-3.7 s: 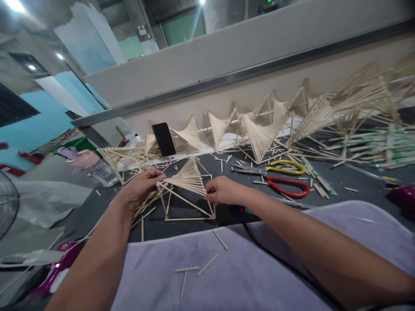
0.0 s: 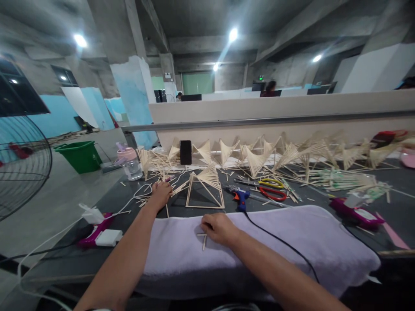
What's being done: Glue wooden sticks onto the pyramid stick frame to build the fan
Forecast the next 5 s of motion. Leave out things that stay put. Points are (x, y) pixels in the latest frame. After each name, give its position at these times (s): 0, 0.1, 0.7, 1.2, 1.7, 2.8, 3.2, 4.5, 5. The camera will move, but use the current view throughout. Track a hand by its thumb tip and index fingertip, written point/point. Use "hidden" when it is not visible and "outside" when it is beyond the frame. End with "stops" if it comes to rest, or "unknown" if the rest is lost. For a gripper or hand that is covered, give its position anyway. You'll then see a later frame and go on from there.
wooden stick: hidden hidden (133, 184) (214, 207) (216, 179) (208, 182) stops
right hand: (204, 226)/(205, 228) (204, 226)/(205, 228) (203, 224)/(204, 227) (218, 209)/(220, 218) (227, 184)/(221, 184) (228, 191)/(228, 193) stops

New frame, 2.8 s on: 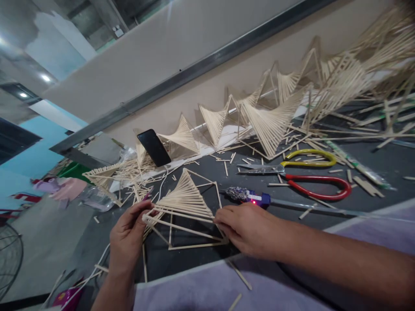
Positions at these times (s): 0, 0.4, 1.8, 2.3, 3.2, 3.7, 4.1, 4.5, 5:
left hand: (151, 212)/(148, 203) (149, 213)/(148, 205) (156, 215)/(156, 205) (155, 216)/(153, 205) (153, 212)/(151, 200) unknown
right hand: (225, 227)/(226, 232) (224, 225)/(225, 231) (227, 224)/(224, 225) (226, 224)/(225, 226) (225, 221)/(222, 224) (222, 220)/(219, 222) stops

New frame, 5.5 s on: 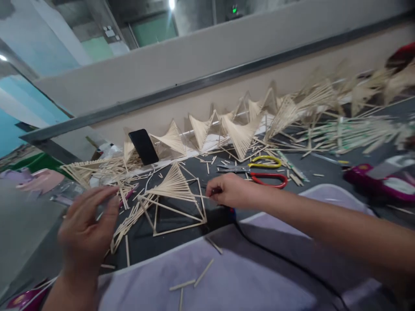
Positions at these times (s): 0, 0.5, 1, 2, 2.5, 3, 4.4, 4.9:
wooden stick: (191, 195) (182, 289) (165, 273) (144, 253) (141, 266) (137, 281) (150, 298) (158, 290)
scissors with red and yellow handles: (258, 170) (258, 170) (250, 173) (276, 273) (213, 280) (207, 274) (250, 185) (250, 185)
blue hot glue gun: (231, 210) (231, 210) (231, 210) (231, 210) (231, 210) (231, 210) (221, 205) (231, 210)
left hand: (122, 200)/(121, 186) outside (167, 244)/(173, 237) (149, 256)/(158, 255) (149, 274)/(149, 262) (148, 288)/(150, 285) (147, 248)/(151, 247) (154, 251)/(161, 251)
right hand: (215, 199)/(208, 200) (201, 297)/(187, 287) (263, 179)/(254, 169) (250, 300)/(238, 261) (219, 301)/(189, 258) (208, 293)/(184, 256) (225, 198)/(235, 198) (235, 209)/(237, 214)

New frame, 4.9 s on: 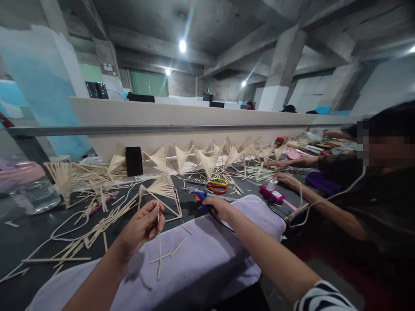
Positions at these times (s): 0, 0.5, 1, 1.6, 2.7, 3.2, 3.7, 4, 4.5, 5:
wooden stick: (159, 232) (158, 216) (148, 213) (184, 253) (157, 229) (157, 231) (158, 232) (157, 232) (157, 229) (136, 215)
blue hot glue gun: (202, 198) (212, 188) (207, 196) (187, 197) (199, 205) (196, 211) (197, 211) (197, 213) (196, 211) (184, 236)
left hand: (160, 207)/(162, 211) (158, 208)/(161, 207) (148, 204)/(151, 206) (188, 226)/(195, 233) (162, 209)/(165, 217) (165, 213)/(168, 220) (166, 214)/(168, 222) (166, 214)/(168, 222) (165, 215)/(168, 223) (130, 197)/(135, 199)
right hand: (204, 202)/(205, 206) (201, 211)/(203, 196) (195, 209)/(195, 204) (192, 205)/(190, 194) (188, 218)/(187, 215) (182, 222)/(187, 224) (184, 222)/(189, 225) (184, 223)/(191, 227) (184, 220)/(190, 228) (176, 250)/(181, 245)

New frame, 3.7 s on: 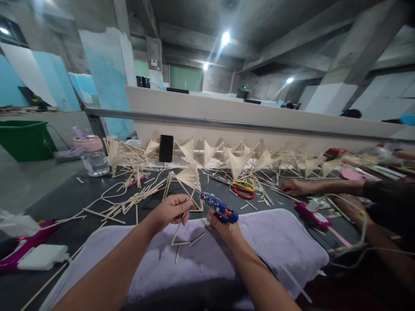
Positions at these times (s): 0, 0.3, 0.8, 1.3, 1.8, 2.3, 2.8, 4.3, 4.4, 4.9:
wooden stick: (183, 217) (183, 217) (183, 214) (167, 196) (168, 194) (168, 194) (170, 193) (170, 191) (171, 191) (160, 191)
blue hot glue gun: (220, 208) (220, 210) (219, 208) (205, 229) (207, 227) (208, 226) (226, 189) (213, 221) (213, 221) (229, 191)
left hand: (192, 202)/(193, 210) (192, 203)/(192, 211) (192, 203)/(193, 211) (164, 178)/(168, 181) (166, 181)/(171, 183) (165, 180)/(170, 182) (166, 179)/(171, 178) (166, 180)/(172, 177) (166, 180)/(172, 178) (154, 175)/(155, 170)
right hand: (208, 215)/(212, 219) (207, 216)/(213, 222) (207, 213)/(212, 223) (197, 239)/(201, 236) (196, 236)/(204, 237) (198, 235)/(206, 239) (218, 191)/(217, 197) (202, 233)/(210, 238) (202, 232)/(210, 239) (220, 197)/(222, 205)

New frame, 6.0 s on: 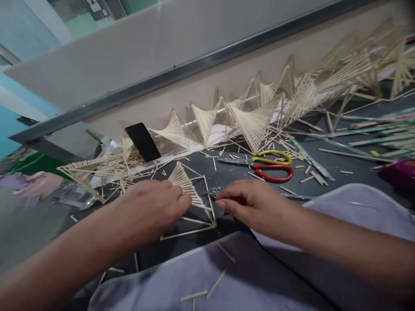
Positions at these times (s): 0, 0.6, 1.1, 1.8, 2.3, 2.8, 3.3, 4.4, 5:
wooden stick: (200, 206) (184, 202) (172, 200) (168, 202) (168, 202) (167, 203) (169, 202) (168, 201) (175, 202)
left hand: (172, 207)/(180, 215) (171, 224)/(190, 212) (111, 226)/(110, 221) (142, 193)/(147, 194) (150, 194)/(149, 196) (152, 194)/(151, 196) unknown
right hand: (219, 204)/(219, 210) (198, 208)/(198, 213) (197, 210)/(199, 215) (190, 211)/(192, 211) (190, 212)/(191, 211) (192, 212)/(192, 212) (192, 212)/(191, 211) (191, 210)/(192, 211) (211, 201)/(207, 202)

